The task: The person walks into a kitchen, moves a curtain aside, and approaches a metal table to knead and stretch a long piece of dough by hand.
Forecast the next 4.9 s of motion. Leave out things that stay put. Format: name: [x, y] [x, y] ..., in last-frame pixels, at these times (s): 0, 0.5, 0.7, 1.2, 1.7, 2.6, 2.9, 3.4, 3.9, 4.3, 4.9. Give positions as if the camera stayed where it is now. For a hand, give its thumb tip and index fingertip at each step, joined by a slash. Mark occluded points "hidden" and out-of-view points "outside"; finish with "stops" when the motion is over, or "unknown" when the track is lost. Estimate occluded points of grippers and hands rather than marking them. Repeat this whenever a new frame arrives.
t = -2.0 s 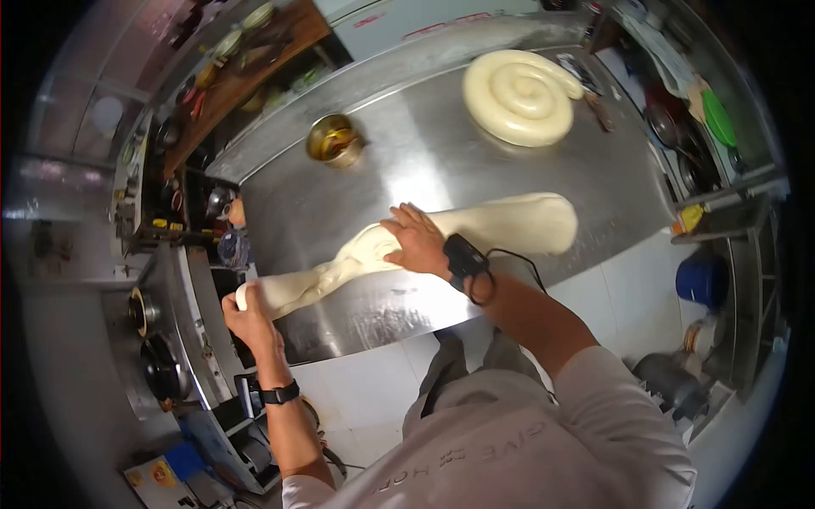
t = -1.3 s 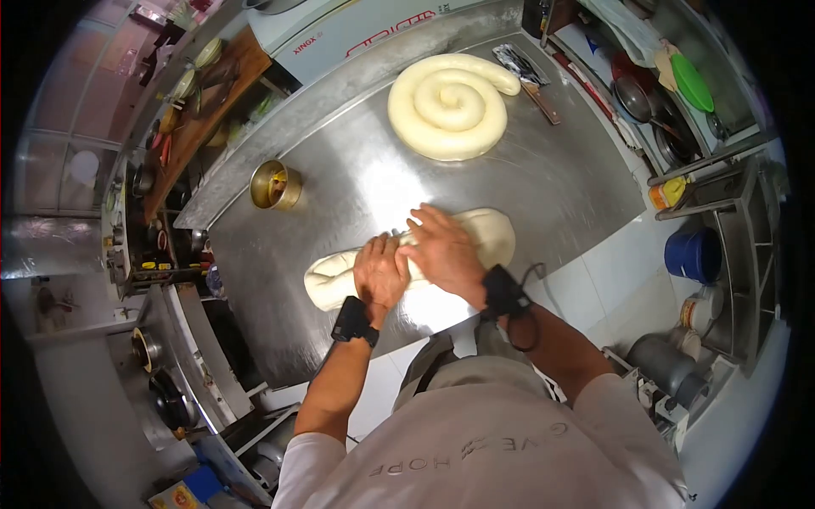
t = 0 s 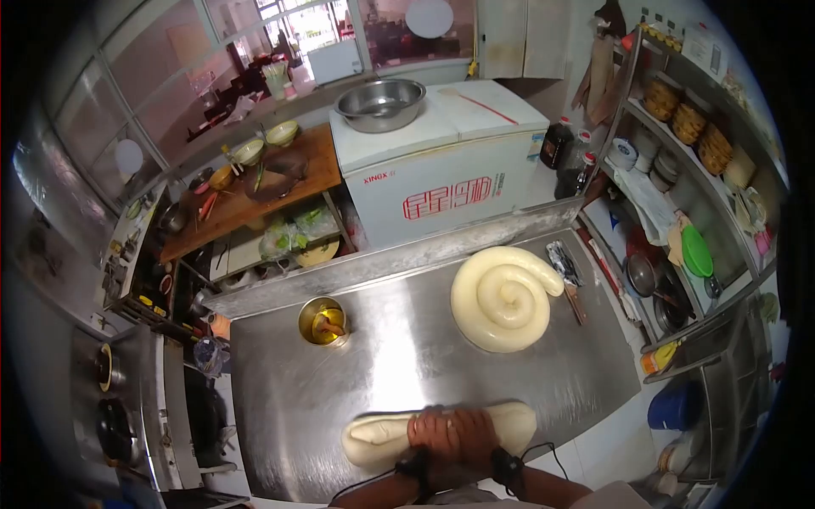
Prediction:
long log of pale dough: [441, 434] [439, 412] [437, 436] [433, 425] [435, 431] [428, 414] [424, 442] [419, 425] [420, 431] [418, 447] [415, 419]
left hand: [456, 426]/[448, 419] [449, 368]/[436, 373] [448, 428]/[433, 419] [432, 407]/[430, 405] [428, 413]/[413, 407] [411, 381]/[406, 380] [405, 450]/[393, 436] [388, 413]/[387, 404] [384, 417]/[374, 406] [378, 450]/[373, 437] [375, 388]/[370, 386]
right hand: [449, 436]/[452, 419] [443, 399]/[451, 384] [447, 449]/[450, 423] [427, 415]/[430, 404] [425, 433]/[433, 420] [411, 393]/[416, 391] [401, 457]/[400, 432] [386, 417]/[388, 408] [382, 436]/[385, 417] [375, 455]/[370, 434] [374, 406]/[378, 397]

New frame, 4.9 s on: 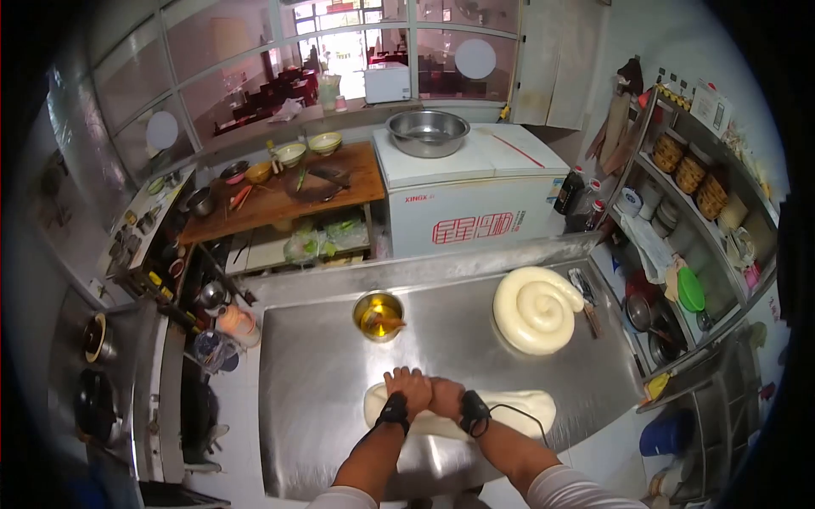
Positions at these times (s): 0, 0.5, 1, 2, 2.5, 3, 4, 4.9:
long log of pale dough: [460, 412] [461, 427] [455, 409] [449, 409] [463, 435] [456, 413] [462, 407] [471, 409]
left hand: [425, 380]/[418, 380] [409, 430]/[405, 412] [403, 373]/[398, 375] [394, 372]/[395, 377] [411, 438]/[406, 433] [403, 394]/[401, 391] [437, 395]/[433, 390] [470, 399]/[469, 392]
right hand: [420, 400]/[423, 392] [402, 435]/[406, 412] [400, 390]/[405, 384] [396, 394]/[398, 379] [405, 459]/[412, 447] [401, 406]/[404, 392] [431, 403]/[431, 394] [467, 407]/[467, 397]

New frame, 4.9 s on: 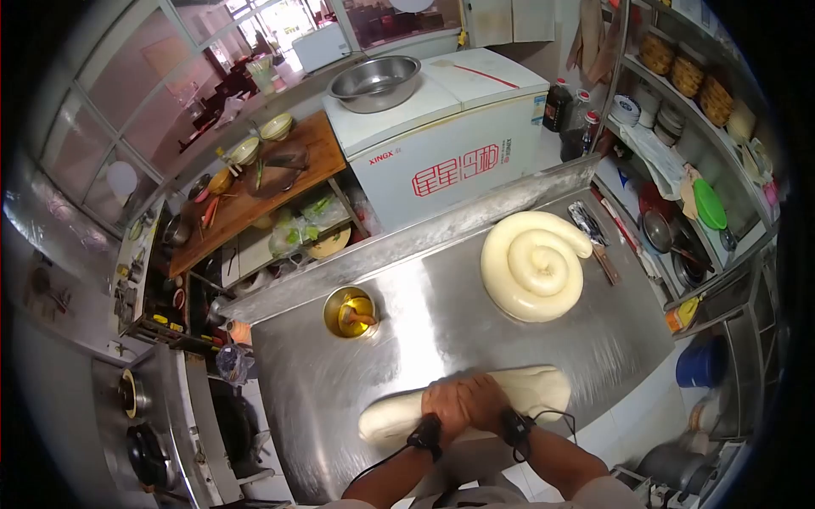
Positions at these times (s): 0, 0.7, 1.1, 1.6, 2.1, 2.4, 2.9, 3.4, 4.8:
long log of pale dough: [465, 405] [480, 433] [487, 392] [474, 407] [478, 400] [474, 389] [491, 426] [484, 384] [501, 421]
left hand: [462, 395]/[461, 386] [491, 427]/[489, 415] [485, 370]/[483, 357] [497, 385]/[492, 384] [512, 376]/[508, 377] [507, 349]/[501, 350] [546, 421]/[540, 418] [521, 333]/[513, 342] [565, 408]/[562, 399]
right hand: [461, 403]/[459, 392] [484, 442]/[489, 427] [484, 382]/[482, 369] [492, 406]/[498, 395] [507, 384]/[508, 375] [502, 361]/[505, 354] [528, 426]/[529, 414] [516, 358]/[520, 352] [554, 417]/[556, 399]

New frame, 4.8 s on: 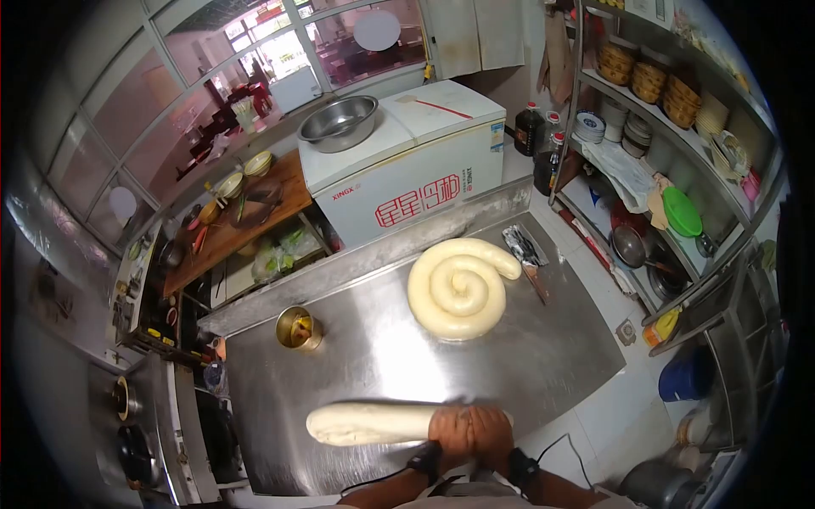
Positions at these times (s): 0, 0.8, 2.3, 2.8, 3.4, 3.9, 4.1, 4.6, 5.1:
long log of pale dough: [409, 424] [410, 409] [415, 391] [405, 408] [396, 393] [395, 392] [393, 394] [386, 441] [395, 446]
left hand: [472, 418]/[469, 410] [479, 390]/[468, 394] [487, 361]/[485, 360] [480, 416]/[475, 404] [481, 362]/[477, 361] [337, 407]/[312, 393] [336, 410]/[316, 399] [327, 454]/[306, 441] [394, 443]/[383, 433]
right hand: [465, 427]/[468, 410] [470, 412]/[476, 401] [481, 372]/[485, 368] [473, 424]/[478, 405] [475, 379]/[480, 364] [473, 380]/[479, 358] [473, 383]/[480, 361] [472, 423]/[469, 384] [401, 467]/[392, 428]

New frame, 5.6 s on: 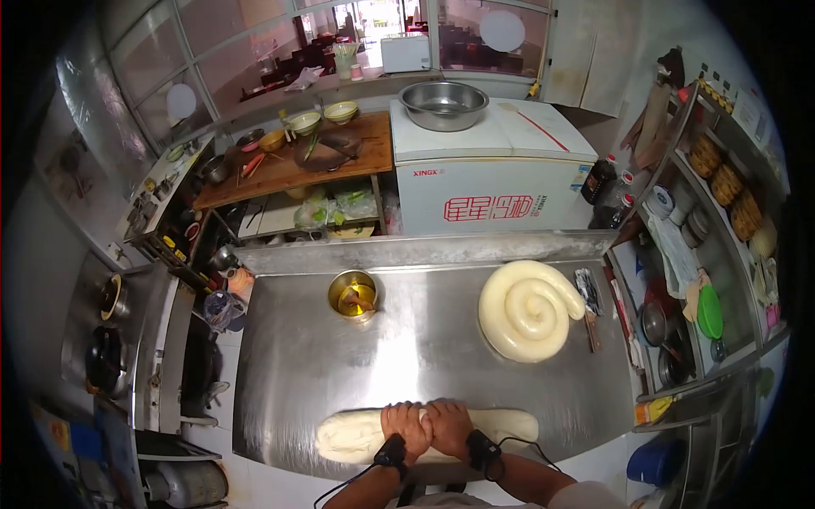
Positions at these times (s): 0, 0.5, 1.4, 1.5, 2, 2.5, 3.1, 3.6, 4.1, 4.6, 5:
long log of pale dough: [427, 434] [425, 418] [421, 420] [419, 416] [416, 445] [410, 422] [404, 449] [394, 421] [399, 423] [400, 424] [405, 413]
left hand: [427, 418]/[418, 404] [422, 378]/[415, 385] [409, 399]/[406, 392] [408, 387]/[405, 385] [398, 436]/[390, 424] [389, 402]/[388, 390] [376, 443]/[370, 427] [373, 399]/[371, 389] [370, 400]/[364, 399] [361, 412]/[361, 399] [364, 371]/[361, 370]
right hand: [425, 424]/[428, 410] [419, 398]/[426, 389] [408, 408]/[409, 398] [408, 399]/[410, 392] [393, 459]/[395, 448] [390, 407]/[392, 400] [375, 462]/[373, 436] [374, 406]/[375, 398] [366, 418]/[374, 405] [359, 415]/[362, 399] [361, 386]/[367, 383]

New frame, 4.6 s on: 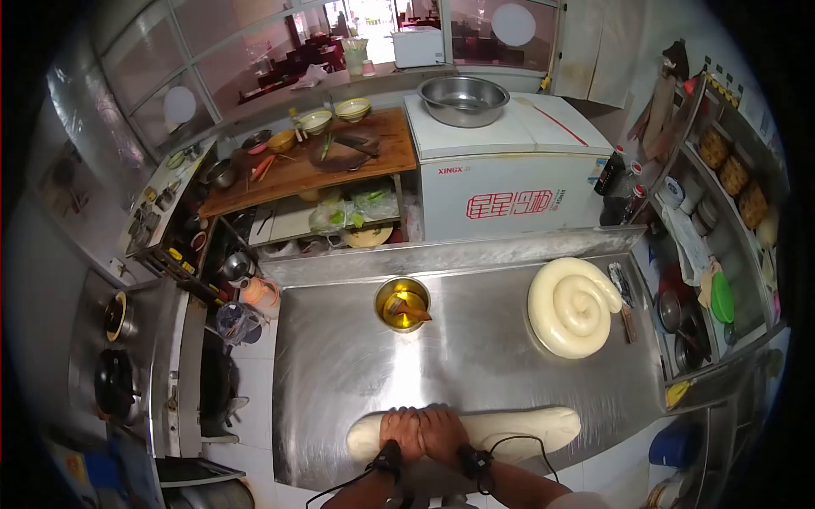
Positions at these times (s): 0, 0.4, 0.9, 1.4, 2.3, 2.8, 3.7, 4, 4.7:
long log of pale dough: [463, 435] [465, 423] [464, 454] [459, 423] [452, 427] [453, 436] [448, 421] [455, 446] [449, 423]
left hand: [422, 428]/[420, 414] [421, 385]/[416, 384] [407, 465]/[402, 452] [406, 390]/[404, 386] [387, 407]/[387, 399] [381, 417]/[376, 408] [374, 372]/[369, 377] [378, 434]/[376, 422] [374, 388]/[372, 391]
right hand: [420, 431]/[421, 414] [418, 400]/[422, 396] [405, 468]/[403, 448] [404, 401]/[408, 397] [387, 412]/[392, 401] [381, 434]/[389, 415] [367, 400]/[378, 382] [365, 459]/[372, 440] [371, 404]/[379, 393]

